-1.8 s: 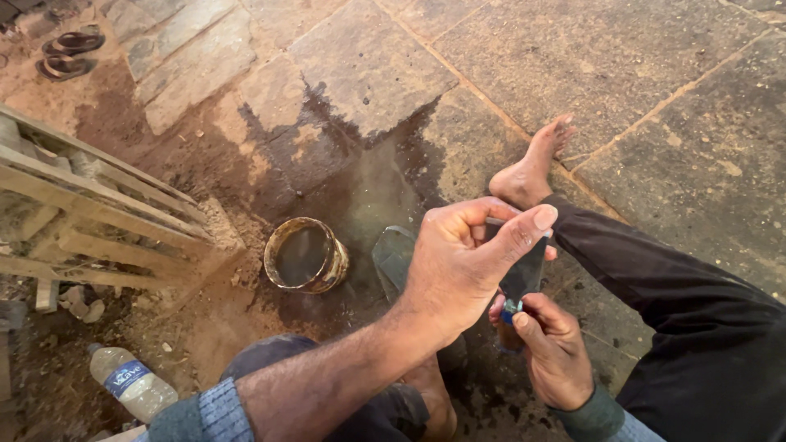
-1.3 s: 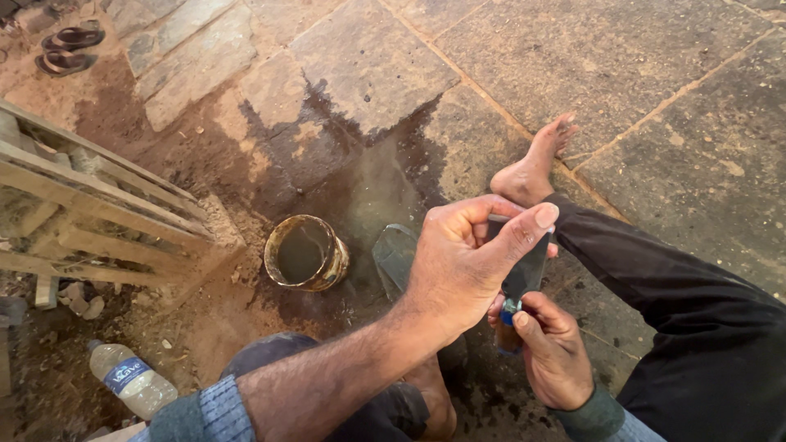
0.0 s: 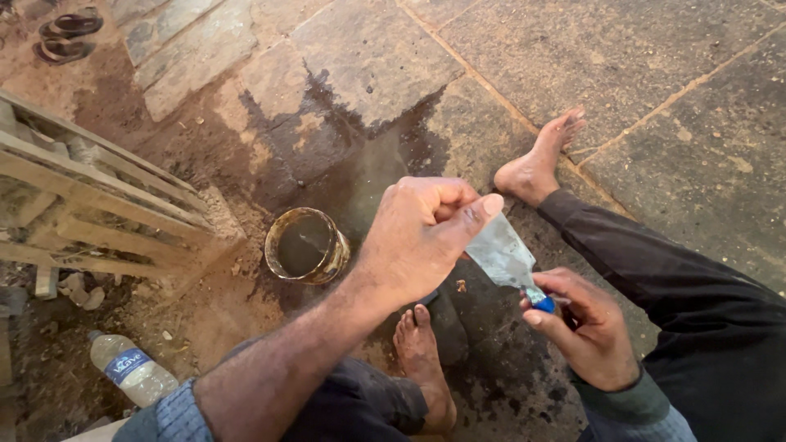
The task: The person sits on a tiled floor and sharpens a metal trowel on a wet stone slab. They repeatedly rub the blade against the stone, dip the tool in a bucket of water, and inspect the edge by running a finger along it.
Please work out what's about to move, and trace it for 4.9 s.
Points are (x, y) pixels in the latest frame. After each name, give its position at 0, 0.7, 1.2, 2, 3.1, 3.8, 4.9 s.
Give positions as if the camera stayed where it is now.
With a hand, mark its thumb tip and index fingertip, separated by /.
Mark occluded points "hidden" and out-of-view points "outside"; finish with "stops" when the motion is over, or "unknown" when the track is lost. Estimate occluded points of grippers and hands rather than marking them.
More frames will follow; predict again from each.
wide metal blade (trowel) with wooden handle and blue collar: (526, 282) (534, 273) (531, 279) (531, 318) (536, 284) (522, 265) (561, 268)
left hand: (496, 204)/(481, 227) (488, 205)/(499, 214) (482, 185)/(510, 226) (507, 258)/(488, 286) (523, 216)/(517, 224) (493, 178)/(465, 214) (552, 231)/(571, 209)
right hand: (532, 317)/(531, 283) (543, 296)/(543, 270) (544, 308)/(543, 279) (549, 342)/(544, 311) (536, 314)/(542, 286) (528, 313)/(534, 269) (551, 309)/(566, 271)

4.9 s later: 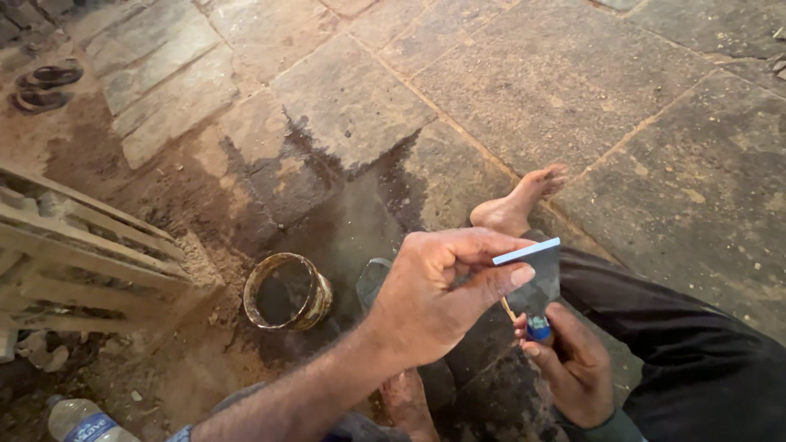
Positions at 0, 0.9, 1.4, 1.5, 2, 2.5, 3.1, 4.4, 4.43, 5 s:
wide metal blade (trowel) with wooden handle and blue collar: (536, 307) (519, 306) (512, 337) (523, 347) (640, 378) outside outside outside outside hidden
left hand: (520, 277)/(536, 254) (486, 261)/(505, 225) (462, 304)/(465, 305) (471, 313)/(476, 313) (457, 302)/(477, 295) (391, 397)/(421, 419) (349, 361)/(385, 380) (284, 395)/(351, 424) (271, 410)/(340, 433) outside
right hand: (532, 346)/(542, 307) (524, 340)/(518, 311) (535, 355)/(527, 333) (544, 355)/(528, 339) (667, 436)/(661, 378) outside outside (587, 349)/(594, 352) (580, 342)/(587, 345) (507, 278)/(511, 270)

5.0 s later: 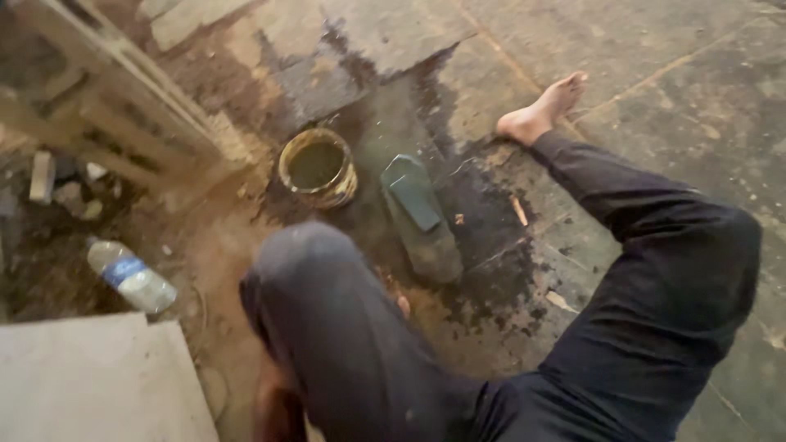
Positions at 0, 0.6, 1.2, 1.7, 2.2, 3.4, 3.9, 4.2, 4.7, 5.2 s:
wide metal blade (trowel) with wooden handle and blue collar: hidden hidden hidden (520, 78) outside hidden (657, 318) (643, 316) (643, 266) (761, 260)
narrow chisel with orange handle: hidden (652, 303) (652, 303) (652, 303) (652, 303) hidden hidden hidden (636, 190) (720, 265)
dark grey sharpening stone slab: (420, 219) (420, 219) (420, 219) (420, 219) (420, 219) (416, 216) (388, 234) (376, 244) (367, 231) (366, 202)
left hand: (276, 314)/(309, 304) (307, 225)/(320, 188) (329, 208)/(330, 205) (332, 184)/(333, 179) (314, 215)/(316, 208) (445, 231)/(442, 209) (419, 250)/(413, 222) (403, 268)/(399, 236) (411, 245)/(402, 233) (453, 257)/(439, 250)
right hand: (524, 186)/(528, 181) (505, 288)/(502, 274) (504, 301)/(504, 292) (522, 87)/(506, 82) outside (717, 262)/(713, 281) (696, 233)/(700, 257) (665, 222)/(676, 248) (648, 205)/(647, 223) (737, 269)/(748, 267)

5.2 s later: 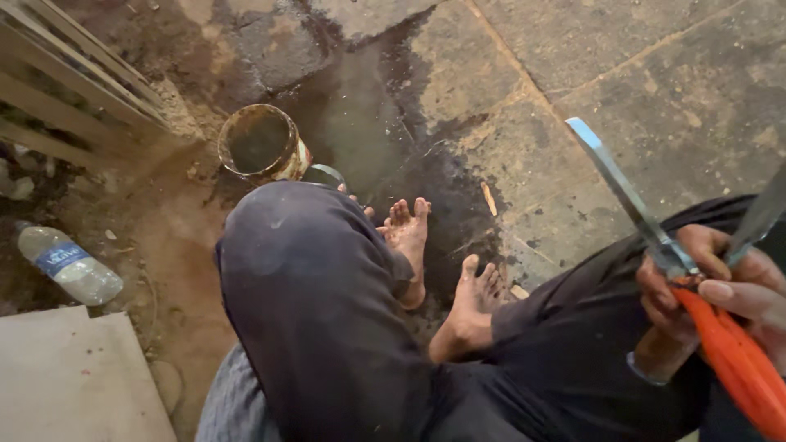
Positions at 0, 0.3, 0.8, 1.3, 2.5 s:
wide metal blade (trowel) with wooden handle and blue collar: (725, 270) (704, 258) (648, 214) (653, 218) hidden
narrow chisel with orange handle: (682, 276) (655, 265) (600, 238) (605, 234) (570, 202)
dark grey sharpening stone slab: (325, 184) (309, 193) (276, 210) stops
left hand: (419, 243)/(405, 235) (434, 249)/(418, 245) (260, 109)/(252, 116) (278, 156)/(277, 161) (296, 169)/(293, 169)
right hand: (699, 279)/(711, 277) (679, 275)/(686, 268) (629, 242)/(636, 242) (632, 241)/(643, 241) (572, 208)/(560, 221)

